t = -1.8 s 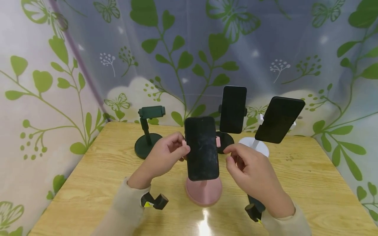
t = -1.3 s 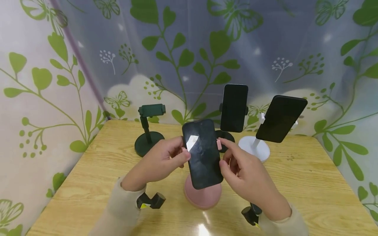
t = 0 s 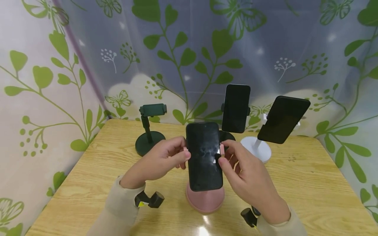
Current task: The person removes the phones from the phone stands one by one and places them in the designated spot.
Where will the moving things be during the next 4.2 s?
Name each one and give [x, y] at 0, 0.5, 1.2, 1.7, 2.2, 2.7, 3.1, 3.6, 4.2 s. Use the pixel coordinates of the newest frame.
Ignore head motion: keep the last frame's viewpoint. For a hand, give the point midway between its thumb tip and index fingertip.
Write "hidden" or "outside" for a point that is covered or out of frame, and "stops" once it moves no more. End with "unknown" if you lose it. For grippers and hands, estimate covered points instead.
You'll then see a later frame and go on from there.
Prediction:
black phone: [204, 157] [205, 156] [204, 157] [204, 158] [204, 158] [204, 160] [205, 163] [206, 164] [208, 166]
right hand: [218, 151] [218, 152] [217, 154] [217, 158] [220, 154] [201, 126] [191, 131] [196, 137] [198, 138]

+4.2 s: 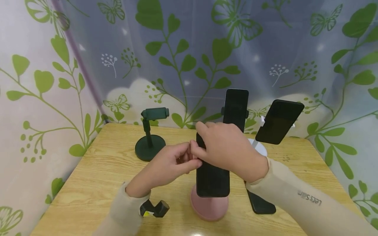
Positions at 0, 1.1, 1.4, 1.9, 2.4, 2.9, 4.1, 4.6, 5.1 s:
black phone: [212, 167] [212, 169] [212, 169] [213, 169] [212, 170] [213, 170] [214, 173] [215, 176] [215, 177]
pink phone stand: [210, 200] [209, 202] [209, 202] [208, 202] [208, 202] [207, 202] [198, 198] stops
right hand: [202, 140] [202, 143] [202, 142] [203, 144] [204, 145] [204, 144] [205, 149] stops

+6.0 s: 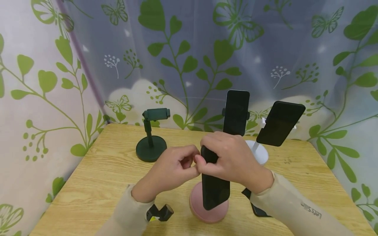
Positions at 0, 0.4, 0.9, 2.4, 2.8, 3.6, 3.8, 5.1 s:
black phone: [215, 178] [214, 179] [229, 186] [292, 196] [288, 195] [284, 194] [284, 193] hidden
pink phone stand: [198, 200] [198, 201] [213, 187] [215, 186] stops
right hand: [204, 153] [205, 152] [224, 153] [275, 173] [272, 173] [265, 171] [263, 171] [241, 168]

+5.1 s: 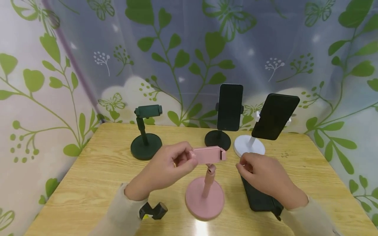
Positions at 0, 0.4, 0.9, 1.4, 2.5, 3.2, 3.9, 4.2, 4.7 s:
pink phone stand: [209, 182] [209, 181] [211, 180] [213, 180] [194, 127] [196, 134] [196, 128] stops
left hand: [193, 159] [195, 161] [196, 160] [196, 160] [179, 105] [179, 115] [213, 118] [217, 110] [220, 109]
right hand: [236, 164] [225, 147] [233, 147] [231, 147] [240, 142] [237, 144] [246, 143] [252, 143] [260, 142]

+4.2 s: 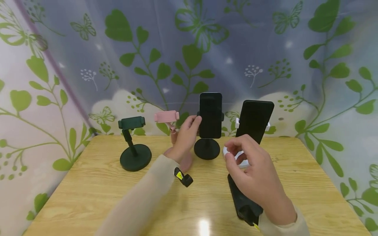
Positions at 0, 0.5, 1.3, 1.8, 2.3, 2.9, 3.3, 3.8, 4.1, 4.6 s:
silver-edged phone: [210, 115] [211, 115] [207, 129] [193, 154] [196, 160] [190, 171] [190, 171] stops
black phone stand: [207, 142] [208, 142] [199, 164] [191, 193] [186, 199] [186, 203] [186, 204] [185, 204] [185, 204] [180, 203]
left hand: [200, 117] [202, 117] [195, 129] [185, 151] [183, 163] [182, 169] [174, 173] [171, 171] [173, 173] [172, 175]
right hand: [225, 149] [231, 148] [231, 148] [225, 149] [219, 150] [214, 152] [213, 157] [211, 159] stops

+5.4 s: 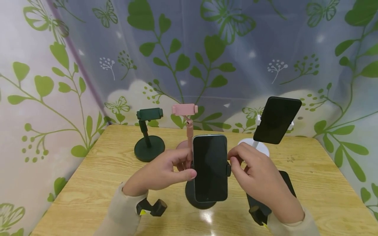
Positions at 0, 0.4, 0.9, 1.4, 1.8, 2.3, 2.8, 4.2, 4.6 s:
left hand: [192, 168] [192, 166] [193, 166] [194, 167] [196, 168] [203, 169] [203, 170] [203, 169] [201, 166]
right hand: [228, 158] [227, 158] [228, 157] [229, 157] [232, 144] [200, 141] [200, 148] stops

